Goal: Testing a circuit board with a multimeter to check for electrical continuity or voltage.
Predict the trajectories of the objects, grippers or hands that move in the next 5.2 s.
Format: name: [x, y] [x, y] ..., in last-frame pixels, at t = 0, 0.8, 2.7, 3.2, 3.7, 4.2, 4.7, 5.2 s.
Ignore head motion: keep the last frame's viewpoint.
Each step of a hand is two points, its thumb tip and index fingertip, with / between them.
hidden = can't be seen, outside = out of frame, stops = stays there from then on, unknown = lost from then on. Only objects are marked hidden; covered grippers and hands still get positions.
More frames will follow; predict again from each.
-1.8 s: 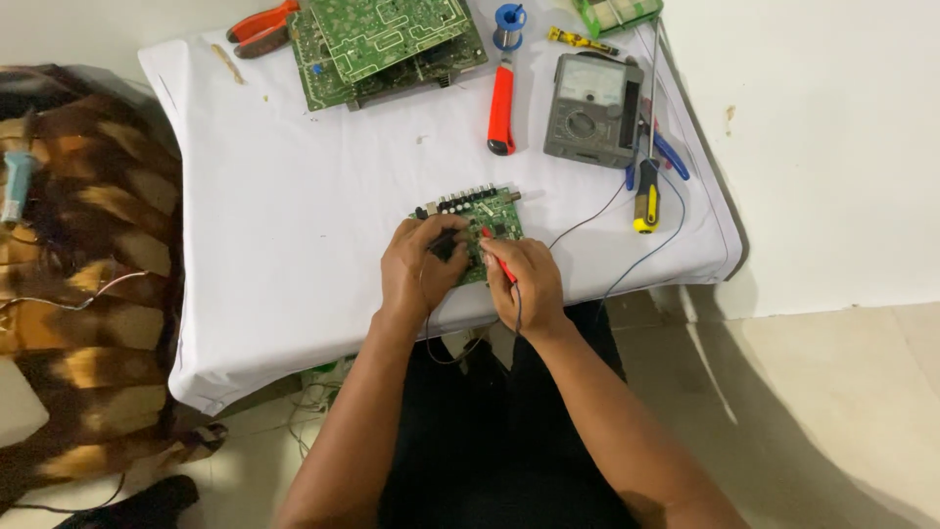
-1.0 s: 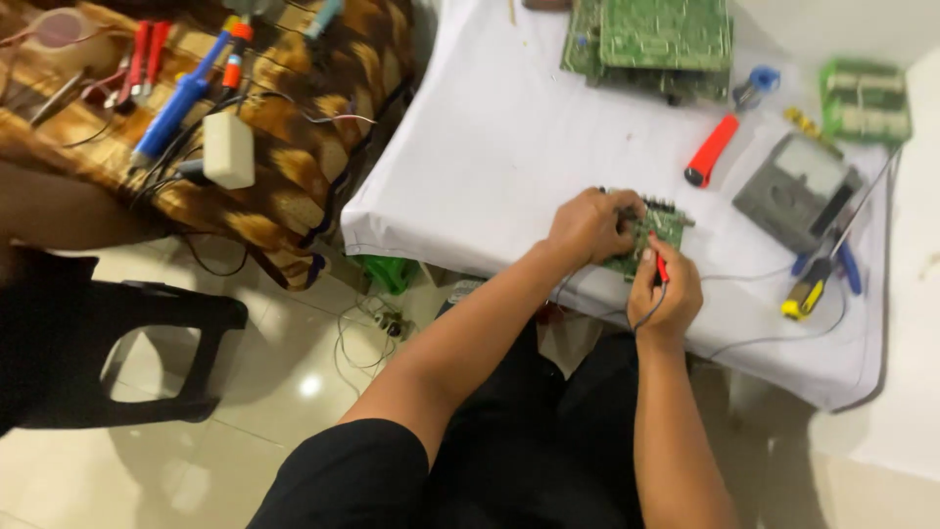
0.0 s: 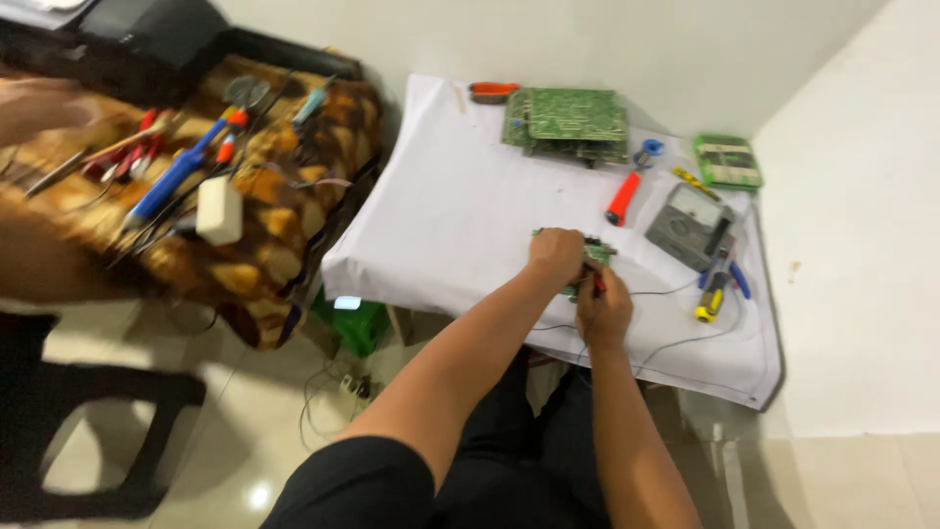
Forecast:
red multimeter probe: [598, 281] [596, 292] hidden hidden [570, 278] [606, 261] stops
left hand: [572, 246]/[571, 253] [578, 266]/[570, 252] unknown

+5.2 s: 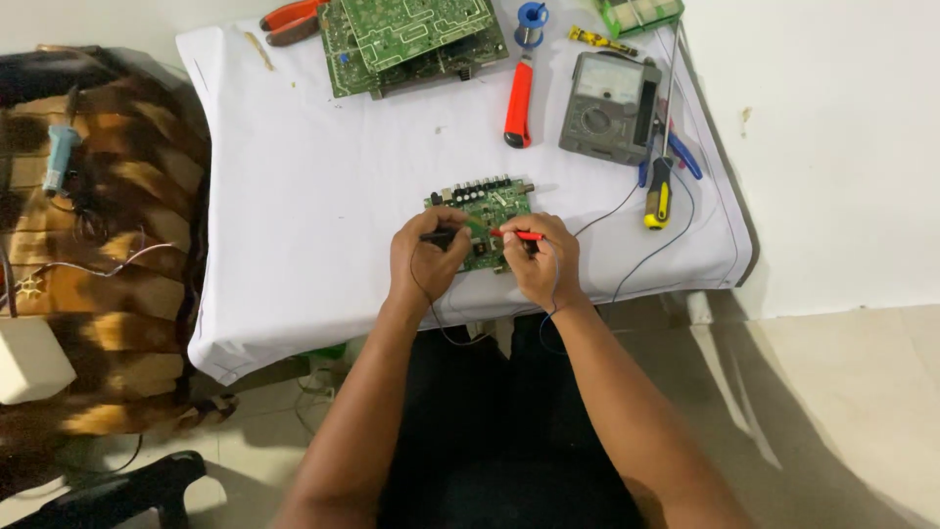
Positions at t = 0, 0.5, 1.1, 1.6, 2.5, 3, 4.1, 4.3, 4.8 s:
red multimeter probe: [519, 234] [510, 243] [507, 239] [509, 238] [509, 242] [509, 235] [503, 251] stops
right hand: [507, 232]/[505, 228] [499, 238]/[496, 235] [497, 237]/[494, 232] [499, 238]/[497, 233] [493, 238]/[491, 235] [491, 236]/[491, 231] [489, 247]/[489, 243] stops

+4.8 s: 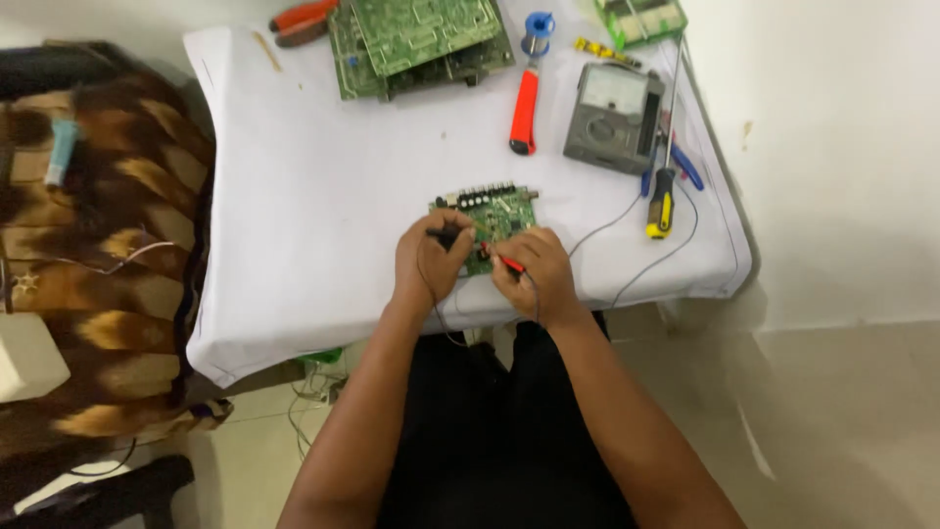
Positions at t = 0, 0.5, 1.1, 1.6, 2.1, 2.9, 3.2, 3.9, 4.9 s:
red multimeter probe: [505, 260] [509, 251] [509, 251] [509, 254] [512, 252] [521, 252] [522, 244] [525, 225] [518, 231]
right hand: [491, 255]/[492, 250] [496, 250]/[496, 246] [495, 249]/[492, 245] [496, 248]/[493, 243] [499, 248]/[497, 245] [512, 246]/[509, 242] [513, 238]/[514, 236] [518, 228]/[513, 221] [508, 237]/[505, 232]

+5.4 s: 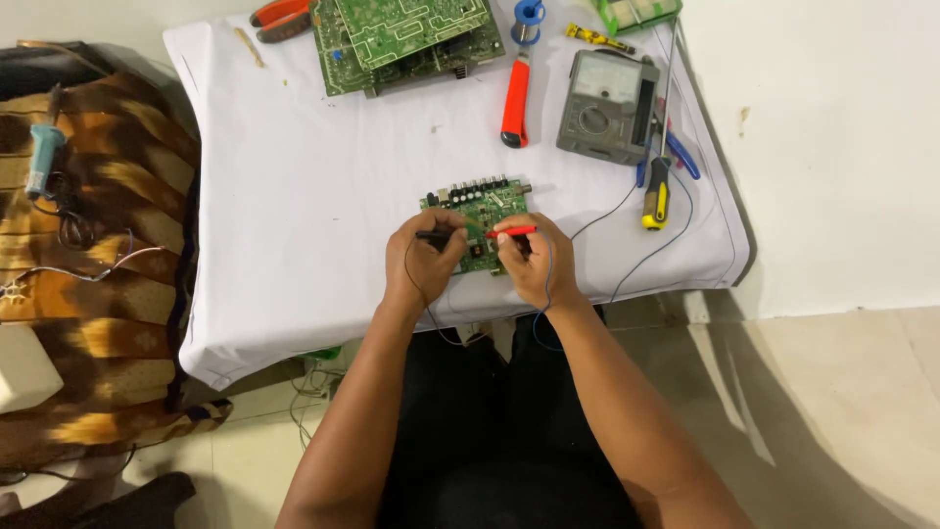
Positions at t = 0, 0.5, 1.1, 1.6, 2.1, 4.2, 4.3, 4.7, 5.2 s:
small green circuit board with ports: [476, 225] [476, 225] [476, 225] [476, 225] [476, 225] [457, 212] [456, 209] [446, 228] [460, 221]
black multimeter probe: [435, 235] [437, 236] [435, 237] [432, 241] [424, 235] [411, 219] [410, 220] [396, 247] [423, 217]
left hand: [467, 236]/[462, 229] [467, 238]/[462, 230] [467, 236]/[461, 229] [459, 237]/[455, 229] [454, 234]/[449, 225] [417, 196]/[427, 198] [417, 196]/[429, 200] [393, 218]/[420, 206] [438, 211]/[441, 194]

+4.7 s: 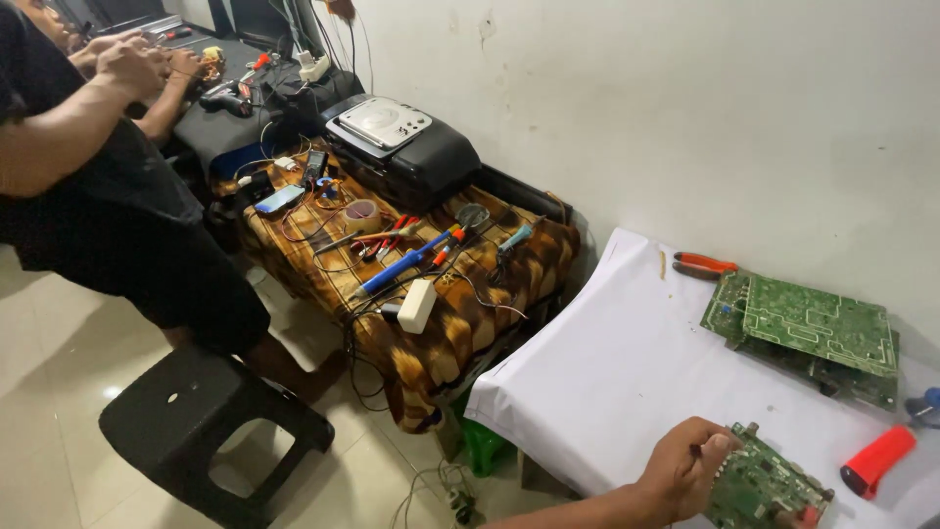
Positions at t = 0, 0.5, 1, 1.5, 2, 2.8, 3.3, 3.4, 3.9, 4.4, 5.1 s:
small green circuit board with ports: [761, 482] [764, 488] [779, 486] stops
black multimeter probe: [695, 454] [726, 454] [736, 460] [740, 467] [747, 484] [750, 489] stops
left hand: [719, 434]/[737, 446] [748, 462]/[758, 453] [767, 481]/[771, 470] [769, 491]/[770, 479] [770, 502]/[782, 493] stops

